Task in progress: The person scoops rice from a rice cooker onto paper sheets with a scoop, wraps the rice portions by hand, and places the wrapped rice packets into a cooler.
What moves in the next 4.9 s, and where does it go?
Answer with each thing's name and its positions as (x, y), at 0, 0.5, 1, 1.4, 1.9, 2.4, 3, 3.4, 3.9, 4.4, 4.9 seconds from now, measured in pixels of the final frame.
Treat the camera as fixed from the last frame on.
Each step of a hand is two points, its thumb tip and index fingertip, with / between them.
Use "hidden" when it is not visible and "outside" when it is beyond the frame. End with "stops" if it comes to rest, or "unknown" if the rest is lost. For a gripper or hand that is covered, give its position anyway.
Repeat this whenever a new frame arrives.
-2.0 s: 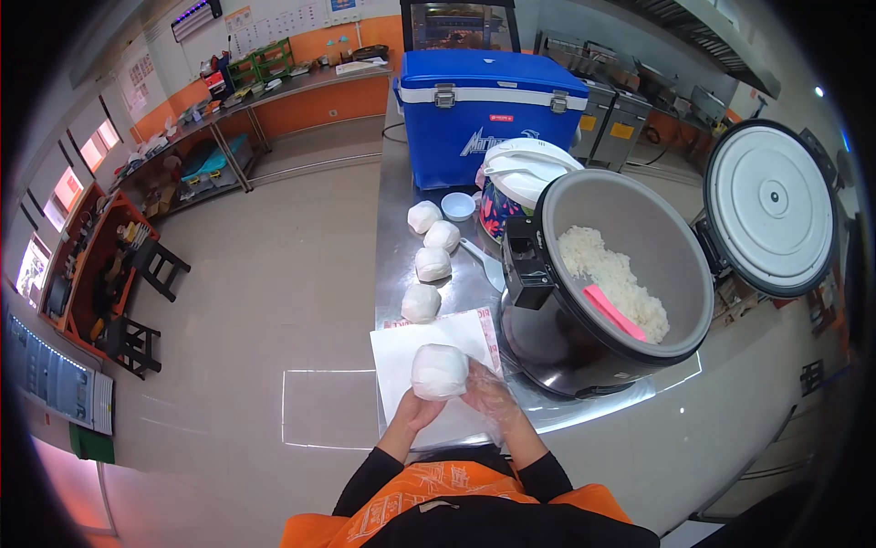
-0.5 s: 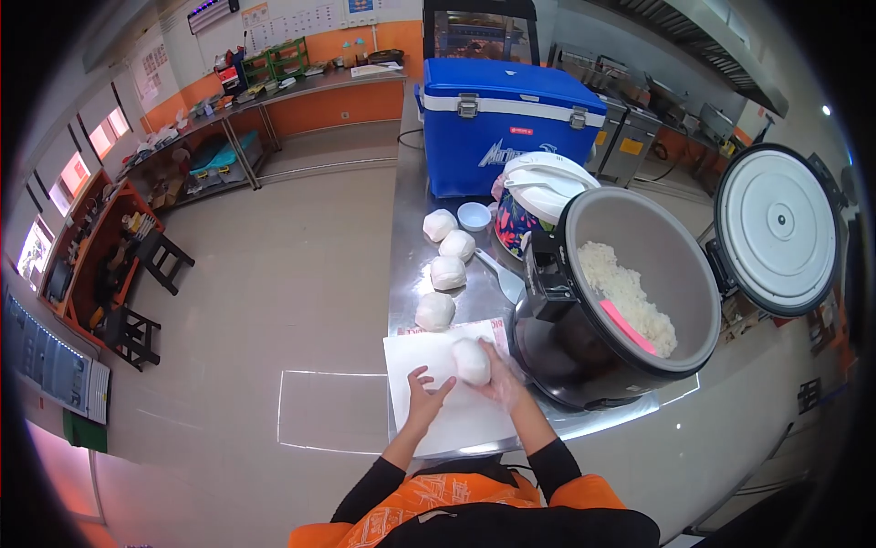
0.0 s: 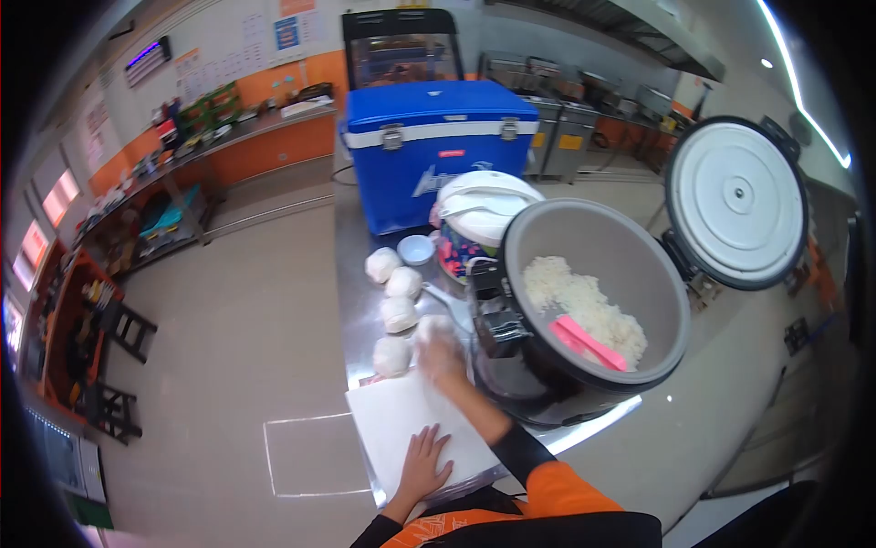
pink rice scoop: (586, 342) (574, 337) (541, 289) (548, 294) (574, 325) (563, 315) (564, 332) (561, 329) (615, 274) (461, 422) (430, 428)
left hand: (450, 465)/(446, 442) (467, 455)/(466, 427) (543, 427)/(501, 377) (541, 419)/(506, 378) (547, 414)/(504, 373) (559, 410)/(512, 365) (555, 406)/(516, 365) (559, 407)/(515, 363) (450, 449)/(435, 427) (435, 491)/(437, 475) (425, 493)/(426, 486)
right hand: (422, 346)/(434, 342) (588, 348)/(585, 328) (562, 298)/(550, 271) (575, 299)/(561, 277) (597, 319)/(583, 299) (586, 336)/(582, 331) (592, 358)/(591, 346) (593, 345)/(581, 344) (636, 291)/(617, 302) (480, 431)/(468, 432) (440, 443)/(445, 411)

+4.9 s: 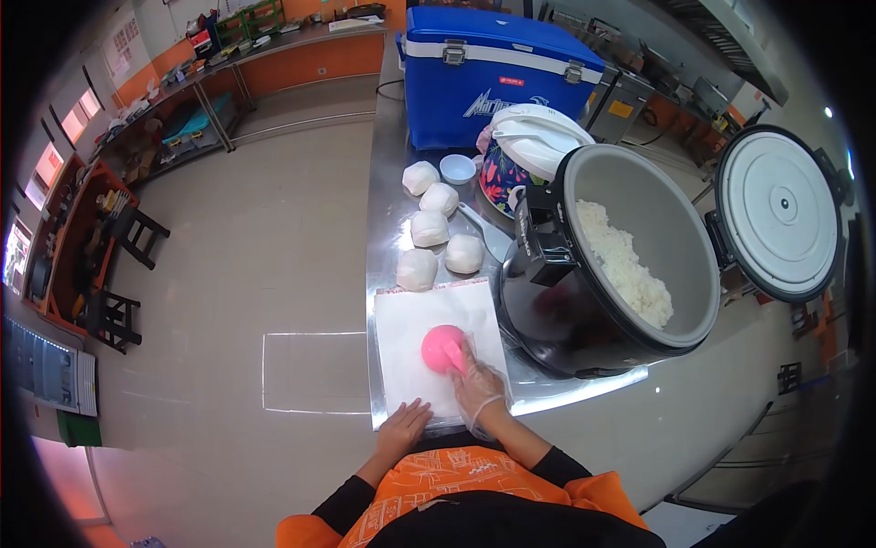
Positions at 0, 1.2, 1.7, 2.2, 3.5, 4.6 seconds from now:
pink rice scoop: (446, 351) (630, 292) (649, 300) stops
left hand: (426, 422)/(429, 414) (434, 412)/(434, 406) (431, 404)/(433, 394) (410, 375)/(401, 359) (396, 368)/(377, 357) (453, 341)/(451, 339)
right hand: (453, 369)/(466, 335) (639, 299)/(640, 283) (469, 399)/(473, 375) (482, 341)/(481, 341) (448, 372)/(444, 353) (447, 362)/(451, 343)

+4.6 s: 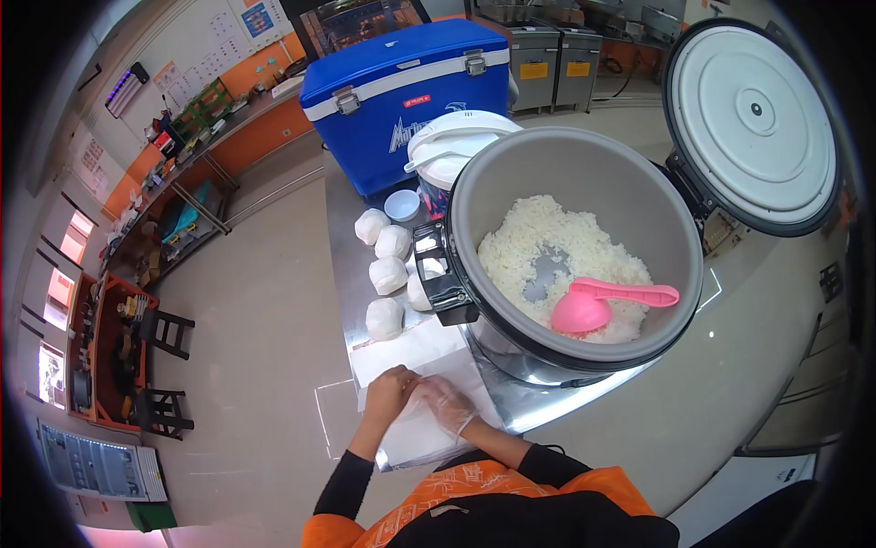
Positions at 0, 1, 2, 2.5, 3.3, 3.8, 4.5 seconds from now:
white paper wrapper with rice portion: (422, 397) (419, 388) (423, 386) (419, 393) (409, 409) (397, 428) (393, 434)
left hand: (417, 383)/(416, 381) (397, 396)/(384, 378) (398, 408)/(392, 392) (395, 397)/(401, 386) (382, 419)/(394, 406) (392, 431)/(390, 419) (370, 439)/(393, 420)
right hand: (425, 401)/(425, 382) (442, 373)/(438, 352) (452, 386)/(448, 375) (447, 396)/(446, 383) (413, 402)/(417, 391) (389, 445)/(401, 405) (623, 304)/(636, 293)

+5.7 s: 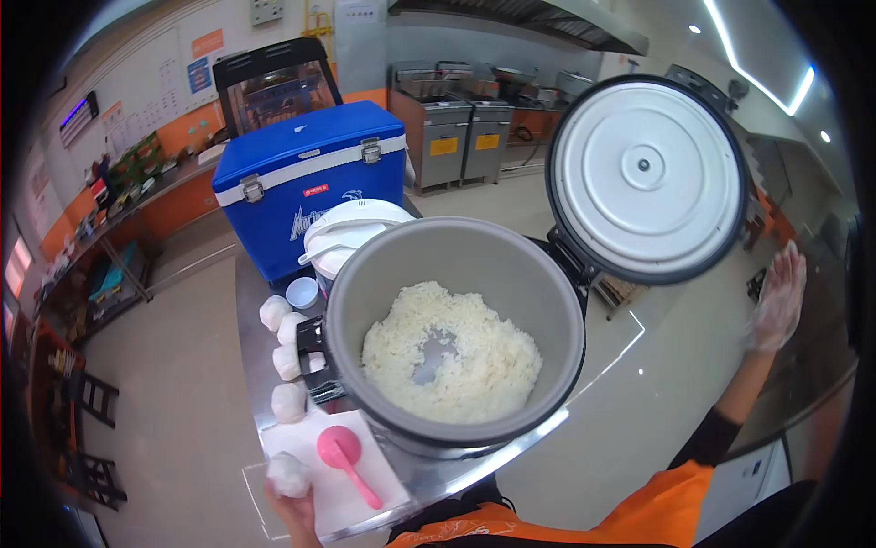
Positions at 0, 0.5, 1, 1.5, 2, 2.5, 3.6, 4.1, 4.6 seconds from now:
white paper wrapper with rice portion: (289, 474) (342, 541) outside outside (187, 463) (195, 407) (260, 299) (249, 269) (234, 224)
black rice cooker lid: (645, 178) (641, 175) (552, 175) (422, 324) (451, 302) stops
blue cooler lid: (308, 140) (308, 140) (308, 140) (308, 140) (308, 140) (308, 140) (265, 88) (266, 99) (264, 102)
left hand: (267, 480)/(279, 465) outside/(326, 539) outside outside (169, 454)/(185, 446) (167, 284)/(171, 259) (220, 70)/(229, 60) (221, 67)/(220, 60) (217, 101)/(216, 97)
right hand: (795, 269)/(790, 249) (683, 163)/(677, 151) (513, 27)/outside (317, 323)/(280, 306) (187, 456)/(200, 437) (197, 399)/(196, 396) (257, 287)/(272, 301) (273, 301)/(283, 316) (225, 194)/(251, 217)

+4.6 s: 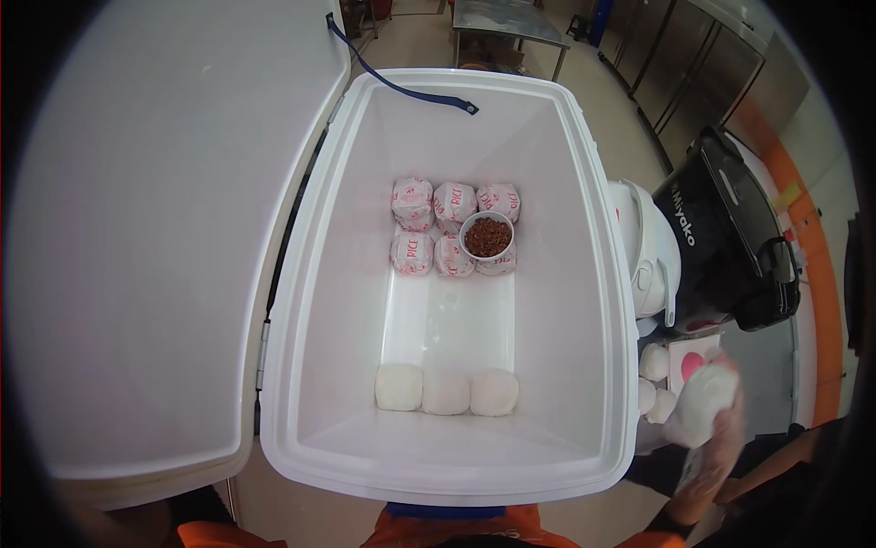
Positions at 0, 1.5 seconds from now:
white paper wrapper with rice portion: (706, 397) (413, 338)
right hand: (713, 412)/(711, 362) (580, 410)/(582, 387)

